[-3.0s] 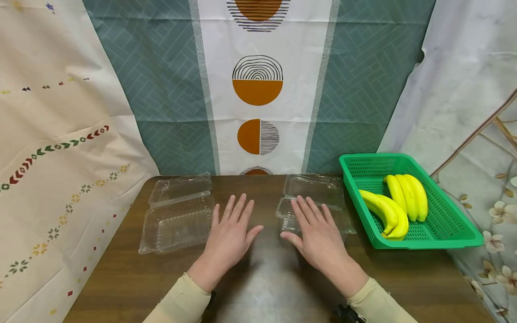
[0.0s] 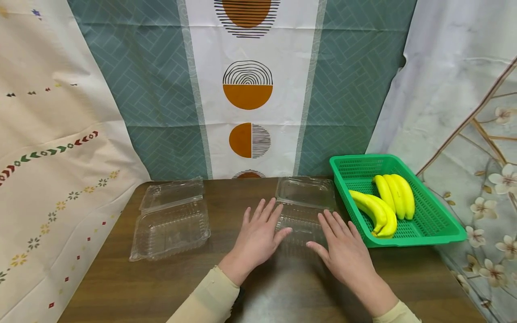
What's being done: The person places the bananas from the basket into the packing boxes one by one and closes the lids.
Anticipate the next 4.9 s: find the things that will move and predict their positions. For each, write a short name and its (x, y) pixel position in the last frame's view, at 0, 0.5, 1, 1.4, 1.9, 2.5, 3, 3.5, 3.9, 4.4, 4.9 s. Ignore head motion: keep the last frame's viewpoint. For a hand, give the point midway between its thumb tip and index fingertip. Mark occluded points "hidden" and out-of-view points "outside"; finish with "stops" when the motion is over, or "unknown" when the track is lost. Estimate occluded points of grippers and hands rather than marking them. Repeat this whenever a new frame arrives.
clear plastic clamshell box: (305, 211) (305, 211) (305, 211) (305, 211) (305, 211) (301, 215) (297, 215) (292, 215) (285, 212) (279, 212) (274, 212)
left hand: (284, 218) (283, 224) (282, 231) (283, 236) (283, 242) (281, 244) (277, 244) (272, 244) (267, 242) (261, 242) unknown
right hand: (312, 230) (312, 233) (316, 235) (317, 237) (317, 238) (316, 238) (312, 237) (306, 235) (301, 234) (295, 231) unknown

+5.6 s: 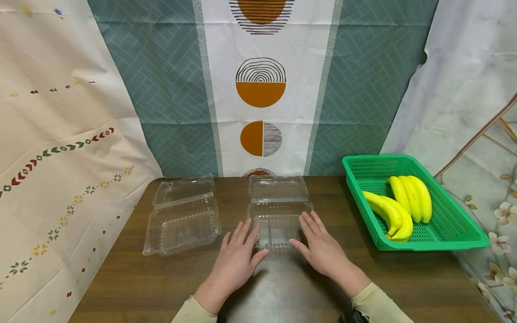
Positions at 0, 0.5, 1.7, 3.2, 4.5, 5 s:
left hand: (261, 239) (257, 230) stops
right hand: (294, 230) (291, 230) (291, 228) (332, 208) (383, 190) (390, 189)

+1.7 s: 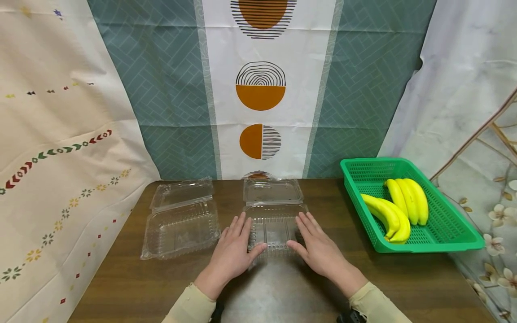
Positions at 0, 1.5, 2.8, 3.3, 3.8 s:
right hand: (291, 231) (332, 211) (381, 192) (389, 191) (392, 193)

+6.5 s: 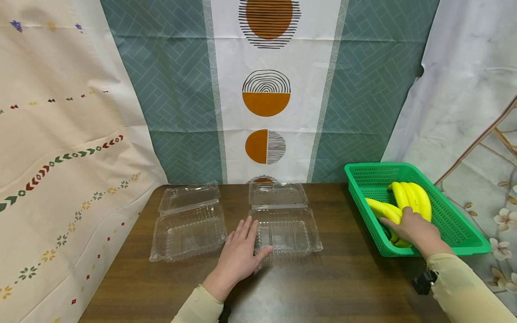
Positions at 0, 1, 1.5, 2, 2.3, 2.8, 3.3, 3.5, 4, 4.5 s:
small bunch of yellow bananas: (393, 218) (393, 217) (393, 216) (393, 216) (392, 215) (393, 211) (398, 209) (398, 206) (398, 200) (396, 190)

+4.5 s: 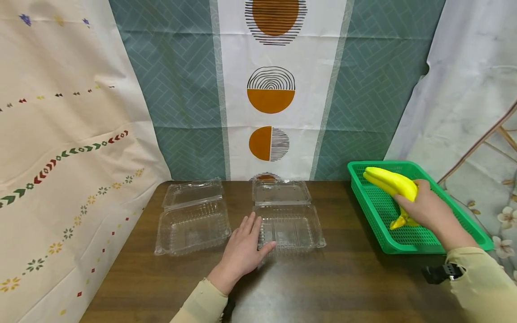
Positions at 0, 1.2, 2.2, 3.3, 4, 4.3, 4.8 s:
small bunch of yellow bananas: (400, 188) (356, 186) (311, 196) (294, 208) (288, 215) stops
right hand: (407, 187) (358, 184) (315, 195) (295, 206) (288, 211) (284, 212) (283, 212)

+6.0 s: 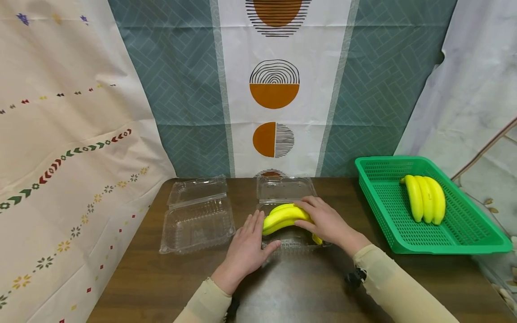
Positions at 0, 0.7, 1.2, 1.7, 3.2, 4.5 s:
right hand: (292, 213) (300, 209) (306, 204) unknown

